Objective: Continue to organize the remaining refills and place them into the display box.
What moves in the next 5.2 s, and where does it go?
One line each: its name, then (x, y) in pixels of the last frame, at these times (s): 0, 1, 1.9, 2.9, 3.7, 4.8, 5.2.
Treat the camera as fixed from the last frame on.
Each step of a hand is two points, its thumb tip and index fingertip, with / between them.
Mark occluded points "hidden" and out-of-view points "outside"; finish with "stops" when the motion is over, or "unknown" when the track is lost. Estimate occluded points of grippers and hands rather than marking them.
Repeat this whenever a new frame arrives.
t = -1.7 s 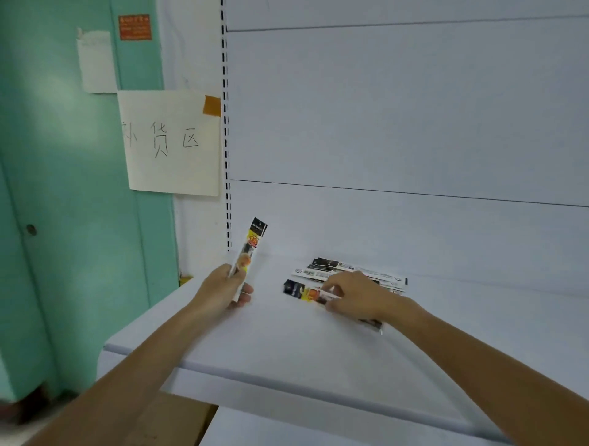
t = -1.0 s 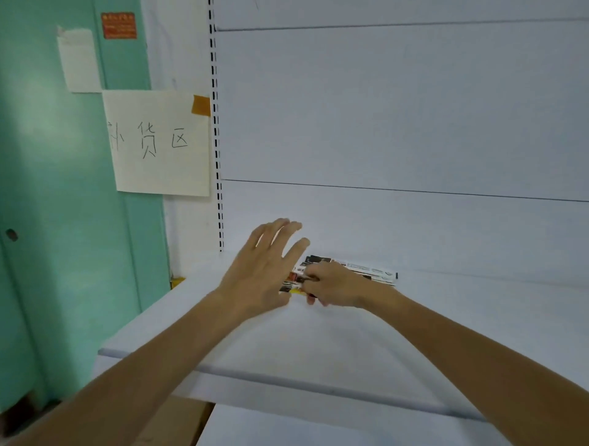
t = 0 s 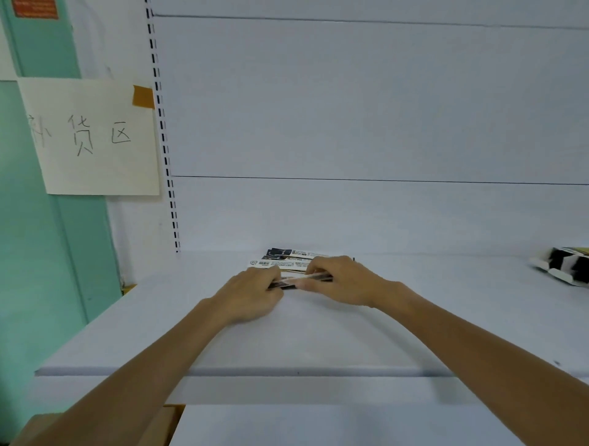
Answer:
bunch of pen refill packets: (293, 280) outside outside outside hidden hidden hidden
left hand: (279, 288)/(276, 292) outside outside outside/(572, 273) outside (335, 356)/(309, 325) (246, 263)/(247, 248)
right hand: (296, 281)/(311, 283) outside outside outside outside (346, 282)/(330, 228) (334, 219)/(332, 191)

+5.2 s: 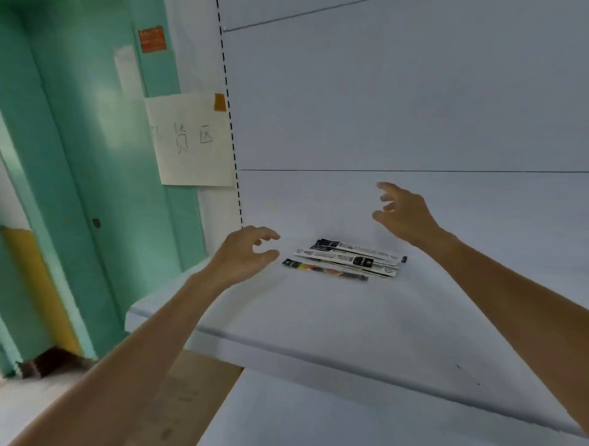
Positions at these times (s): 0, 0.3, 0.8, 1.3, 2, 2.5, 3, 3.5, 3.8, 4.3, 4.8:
pen refill packet: (325, 270) (326, 269) (306, 279) (297, 280) (297, 280) (297, 280) (297, 280) (297, 278) hidden hidden hidden
bunch of pen refill packets: (348, 261) (348, 261) (342, 248) (304, 242) (316, 284) (330, 282) (326, 269) (326, 276) (336, 285) (346, 277) (442, 278)
pen refill packet: hidden hidden hidden hidden (338, 254) (325, 248) (328, 240) hidden hidden hidden hidden
left hand: (277, 251)/(281, 237) (294, 272)/(301, 258) (287, 247)/(290, 254) (296, 237)/(304, 238) (278, 263)/(282, 261) (295, 272)/(292, 258) (288, 257)/(284, 270) (304, 278)/(311, 249) (314, 278)/(321, 271) (326, 273)/(328, 266) (445, 278)/(413, 281)
right hand: (374, 214)/(377, 184) (374, 267)/(373, 253) (363, 245)/(367, 255) (332, 260)/(337, 257) (370, 251)/(367, 258) (355, 246)/(352, 249) (366, 254)/(367, 254) (329, 292)/(330, 273) (345, 293)/(339, 270) (350, 289)/(358, 273) outside

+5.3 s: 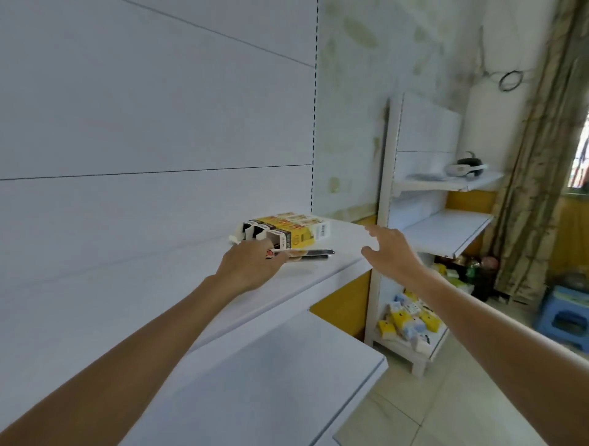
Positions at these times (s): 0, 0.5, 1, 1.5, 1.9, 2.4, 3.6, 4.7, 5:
bunch of pen refill packets: (293, 254) (328, 234) (243, 247) (271, 248) (272, 251) (273, 252) hidden hidden hidden
left hand: (288, 248)/(270, 258) (323, 229)/(312, 239) (235, 243)/(227, 255) (268, 229)/(260, 228) (268, 248)/(273, 242) (265, 245)/(275, 240) (198, 320)/(193, 312) outside outside
right hand: (364, 246)/(366, 223) (369, 218)/(364, 203) (316, 222)/(313, 234) (315, 220)/(308, 220) (315, 221)/(308, 220) (315, 222)/(309, 222) (270, 223)/(251, 208) outside outside

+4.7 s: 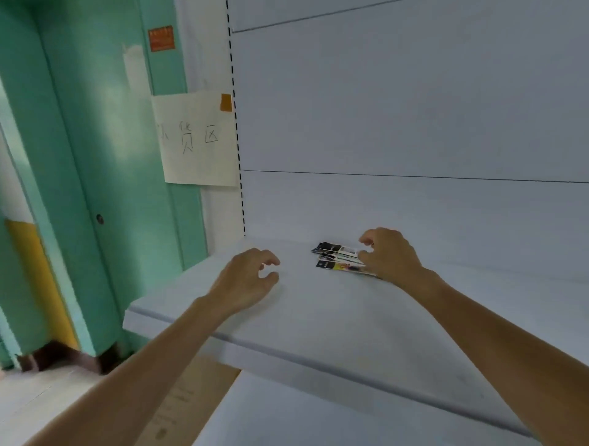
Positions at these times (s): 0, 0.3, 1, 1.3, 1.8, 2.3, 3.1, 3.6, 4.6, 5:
bunch of pen refill packets: (344, 258) (339, 264) (343, 258) (343, 277) (343, 279) (334, 276) (324, 268) (345, 285) outside outside
pen refill packet: (344, 249) (344, 249) (344, 249) (352, 253) (355, 245) (333, 271) hidden hidden hidden hidden
left hand: (275, 271)/(279, 262) (305, 273)/(308, 261) (308, 268)/(309, 249) (311, 275)/(320, 269) (316, 276)/(326, 269) (290, 245)/(297, 246) (309, 266)/(308, 269) (367, 293)/(342, 286) outside outside
right hand: (361, 250)/(359, 236) (359, 278)/(367, 286) (385, 259)/(376, 261) (383, 266)/(381, 259) (387, 258)/(383, 264) (349, 281)/(356, 278) (358, 235)/(357, 232) (368, 261)/(383, 289) unknown

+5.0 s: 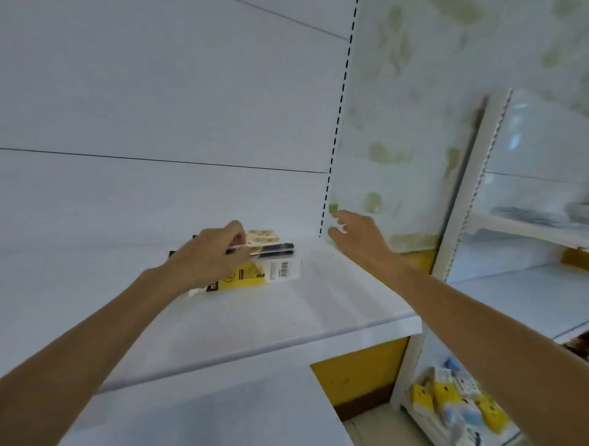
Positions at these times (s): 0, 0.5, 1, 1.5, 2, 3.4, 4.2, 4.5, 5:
bunch of pen refill packets: (255, 250) (133, 279) (181, 272) (171, 279) (180, 276) hidden hidden hidden hidden
left hand: (250, 246)/(244, 248) (126, 272)/(125, 276) (169, 241)/(190, 251) (157, 270)/(162, 265) (164, 273)/(184, 270) outside outside outside outside
right hand: (331, 227)/(332, 213) (273, 247)/(275, 258) (273, 247)/(272, 250) (273, 245)/(272, 248) (274, 245)/(272, 249) outside outside outside outside

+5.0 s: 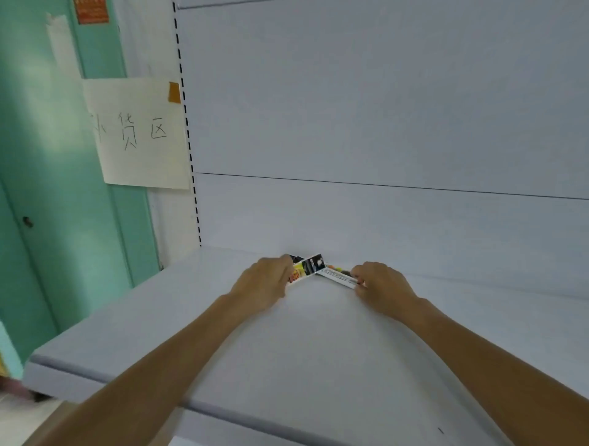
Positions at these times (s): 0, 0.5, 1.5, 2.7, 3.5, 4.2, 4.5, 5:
bunch of pen refill packets: (293, 274) (257, 281) (252, 292) (300, 289) (393, 312) outside outside outside
pen refill packet: (335, 275) (267, 262) (262, 285) hidden hidden hidden hidden hidden
left hand: (286, 268)/(286, 281) (255, 261)/(266, 261) (245, 277)/(243, 280) (277, 293)/(280, 290) (399, 325)/(375, 316) outside outside outside
right hand: (361, 280)/(354, 278) (294, 290)/(280, 290) (289, 271)/(293, 274) (327, 283)/(327, 277) (426, 296)/(428, 311) outside outside outside

